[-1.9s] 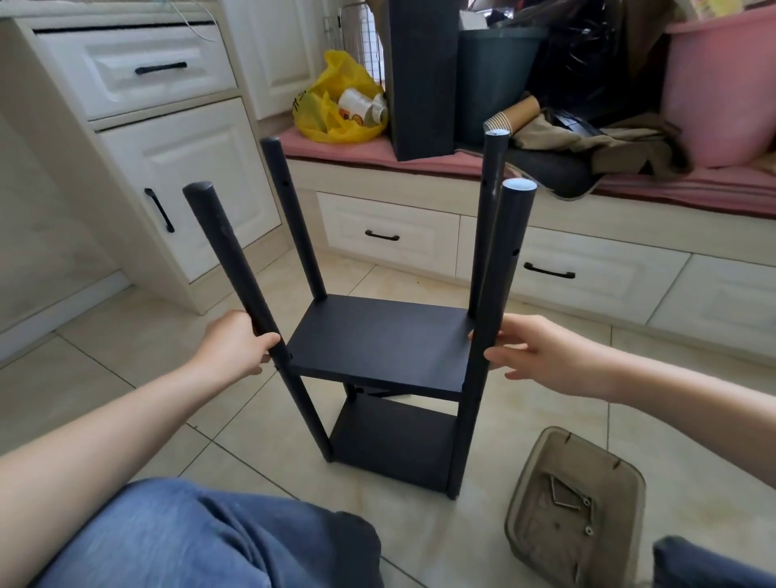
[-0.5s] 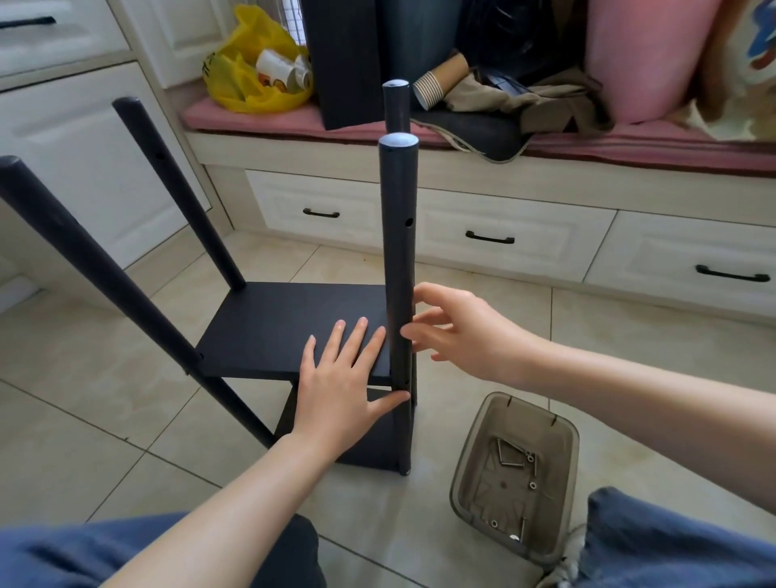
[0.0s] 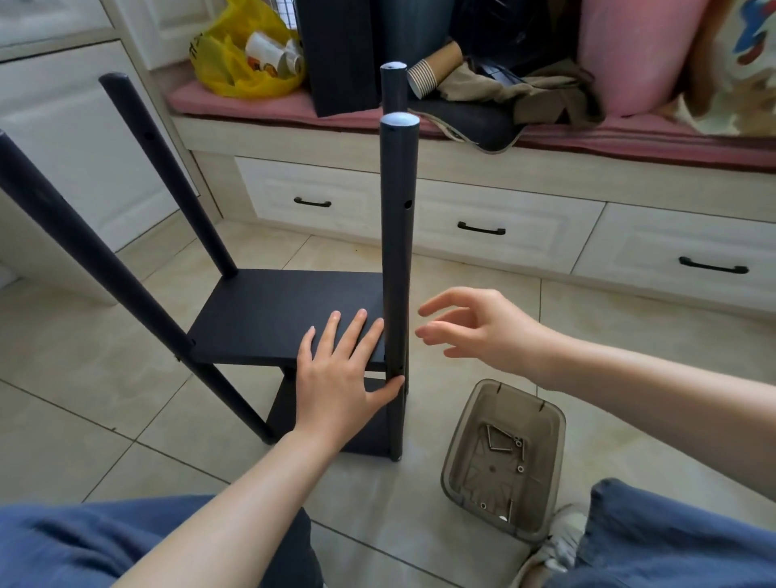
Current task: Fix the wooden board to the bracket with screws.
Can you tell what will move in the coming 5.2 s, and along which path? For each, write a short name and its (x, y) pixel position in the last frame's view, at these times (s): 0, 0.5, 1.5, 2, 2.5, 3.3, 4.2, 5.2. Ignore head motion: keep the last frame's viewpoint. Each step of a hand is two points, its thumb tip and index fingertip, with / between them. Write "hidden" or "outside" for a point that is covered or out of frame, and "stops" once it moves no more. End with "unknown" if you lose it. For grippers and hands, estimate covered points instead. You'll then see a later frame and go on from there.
left hand: (397, 373)/(372, 325) (395, 368)/(371, 326) (393, 367)/(368, 332) (394, 368)/(370, 330) (395, 369)/(371, 331) (352, 364)/(367, 395) (382, 354)/(392, 355) (381, 354)/(391, 359)
right hand: (421, 324)/(415, 316) (462, 444)/(478, 461) (474, 476)/(465, 470) (482, 475)/(473, 469) (471, 465)/(469, 456) (422, 369)/(419, 376) (404, 385)/(410, 372) (414, 379)/(409, 369)

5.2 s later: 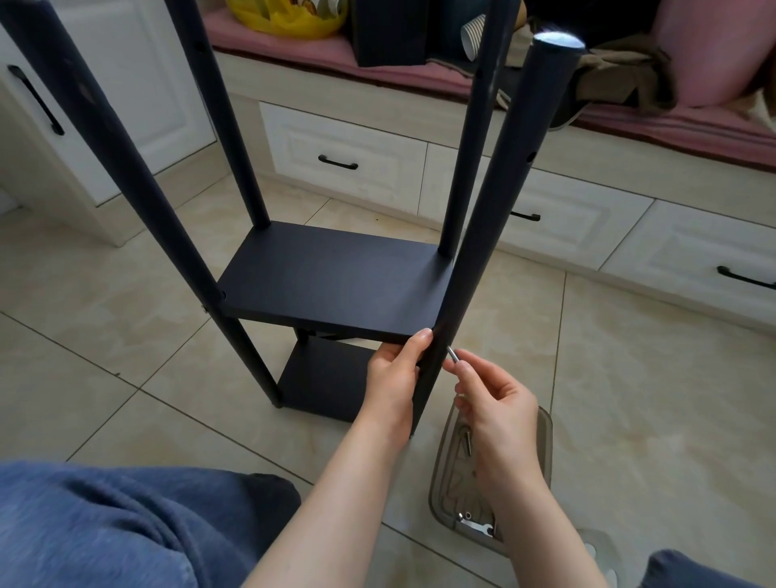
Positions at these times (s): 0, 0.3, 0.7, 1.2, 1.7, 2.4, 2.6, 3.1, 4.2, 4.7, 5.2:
right hand: (461, 361)/(456, 350) (460, 354)/(453, 347) (456, 354)/(451, 346) (454, 355)/(451, 348) (452, 352)/(452, 341) (455, 352)/(453, 348) (459, 353)/(452, 349) (456, 350)/(449, 352) stops

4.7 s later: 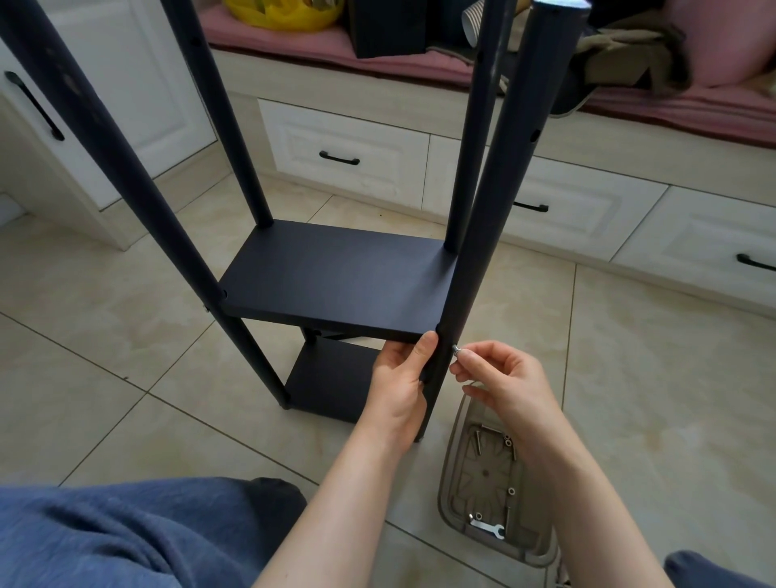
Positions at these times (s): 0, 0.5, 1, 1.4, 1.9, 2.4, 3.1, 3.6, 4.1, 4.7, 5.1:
left hand: (433, 335)/(437, 325) (435, 337)/(439, 329) (434, 336)/(437, 328) (431, 333)/(438, 330) (432, 333)/(438, 331) (424, 351)/(406, 347) (449, 340)/(436, 313) (450, 339)/(437, 305) (456, 340)/(438, 315) (454, 338)/(438, 306) (455, 338)/(439, 306)
right hand: (459, 349)/(454, 353) (457, 348)/(461, 349) (458, 345)/(463, 346) (452, 345)/(455, 348) (455, 339)/(456, 347) (451, 338)/(465, 324) (469, 304)/(437, 320) (478, 314)/(449, 322) (484, 474)/(482, 482) (489, 501)/(486, 496) (490, 499)/(489, 495)

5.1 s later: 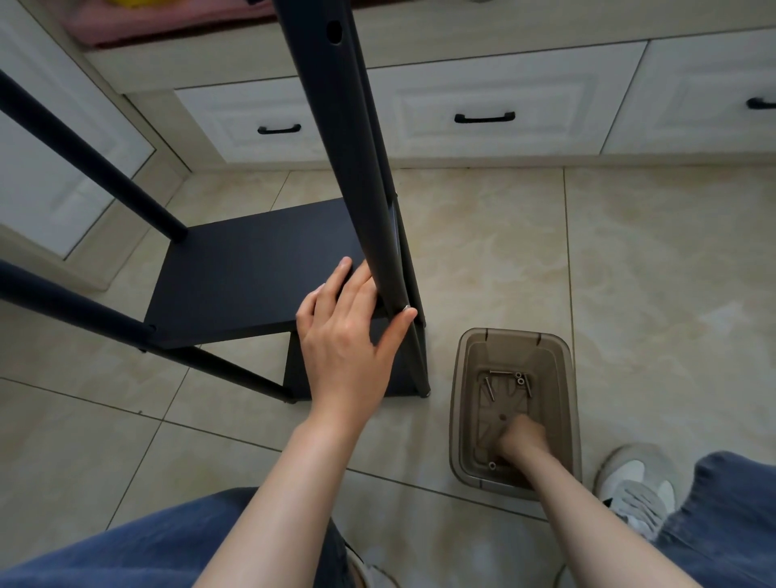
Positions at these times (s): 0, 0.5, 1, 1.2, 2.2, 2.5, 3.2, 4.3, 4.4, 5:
black shelf rack with four poles: (261, 272) (260, 273) (256, 274) (254, 272) (177, 251) (172, 277) (252, 351) (259, 359) (263, 354) (274, 356)
small metal nut: hidden hidden (466, 334) (433, 309) hidden hidden hidden hidden hidden hidden
left hand: (404, 301)/(383, 270) (406, 303)/(385, 277) (412, 303)/(387, 276) (412, 301)/(387, 272) (203, 235)/(170, 204) (167, 289)/(142, 269) (259, 369)/(250, 373) (275, 388)/(233, 384) (274, 388)/(235, 344) (278, 392)/(282, 331)
right hand: (511, 441)/(511, 436) (489, 408)/(490, 411) (466, 340)/(464, 336) (444, 302)/(437, 306) (309, 227)/(307, 226) (274, 238)/(270, 239) (315, 303)/(319, 300) (315, 321)/(326, 317) (313, 319)/(327, 317) (312, 338)/(330, 338)

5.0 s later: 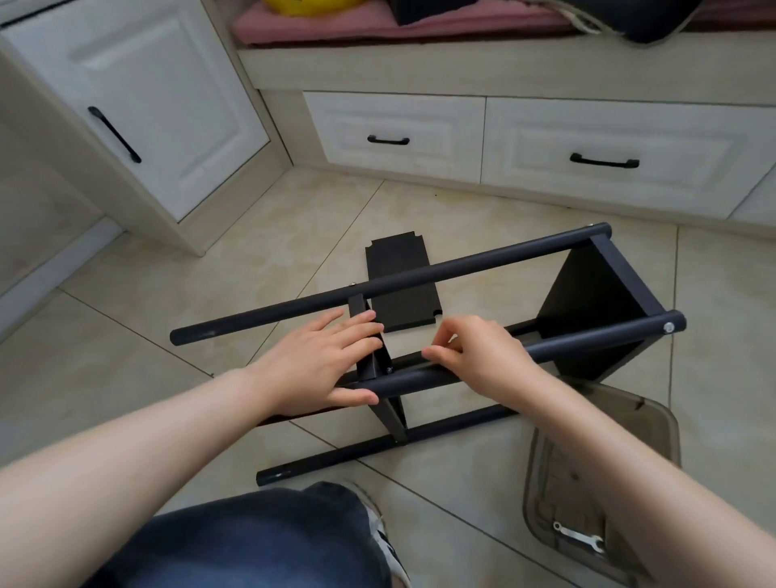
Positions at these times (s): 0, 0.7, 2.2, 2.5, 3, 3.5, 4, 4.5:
black shelf rack with four poles: (378, 358) (368, 352) (373, 371) stops
left hand: (382, 394)/(384, 334) (378, 382)/(383, 337) (384, 432)/(382, 373) stops
right hand: (418, 349)/(434, 353) (396, 356)/(393, 357) (377, 406)/(379, 412) (379, 409)/(381, 417) (378, 411)/(382, 418) (379, 412)/(381, 419) (380, 410)/(383, 415) (382, 411)/(385, 413)

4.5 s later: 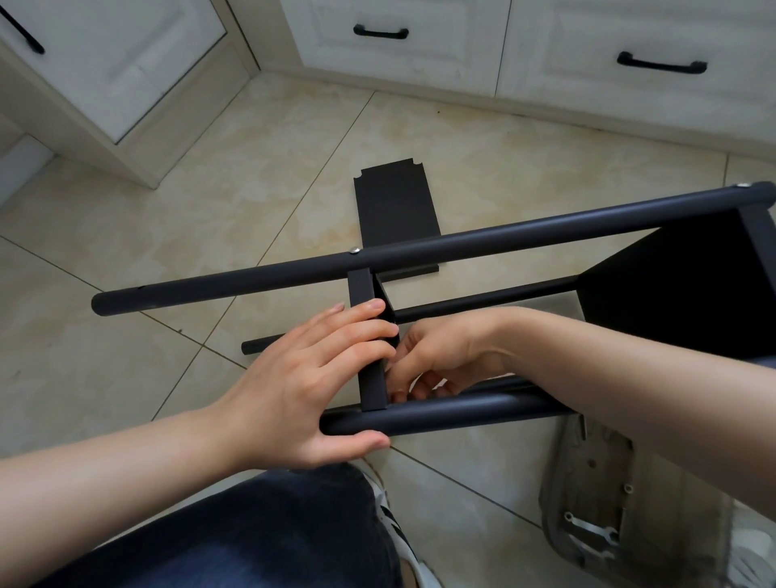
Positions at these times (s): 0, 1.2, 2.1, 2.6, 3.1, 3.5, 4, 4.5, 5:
black shelf rack with four poles: (373, 348) (374, 350) (375, 346) (375, 346) (375, 345) (375, 346) (374, 343) (375, 339) (376, 326)
left hand: (392, 428)/(389, 349) (395, 434)/(391, 354) (396, 430)/(391, 347) (394, 430)/(391, 350) (393, 430)/(389, 350) (393, 429)/(390, 350) (392, 425)/(389, 347) (391, 419)/(389, 342) (386, 381)/(385, 309)
right hand: (385, 394)/(390, 399) (383, 397)/(390, 403) (378, 381)/(390, 396) (385, 393)/(386, 400) (385, 393)/(386, 401) (385, 391)/(385, 401) (387, 390)/(384, 395) (383, 385)/(377, 392) (389, 351)/(390, 369)

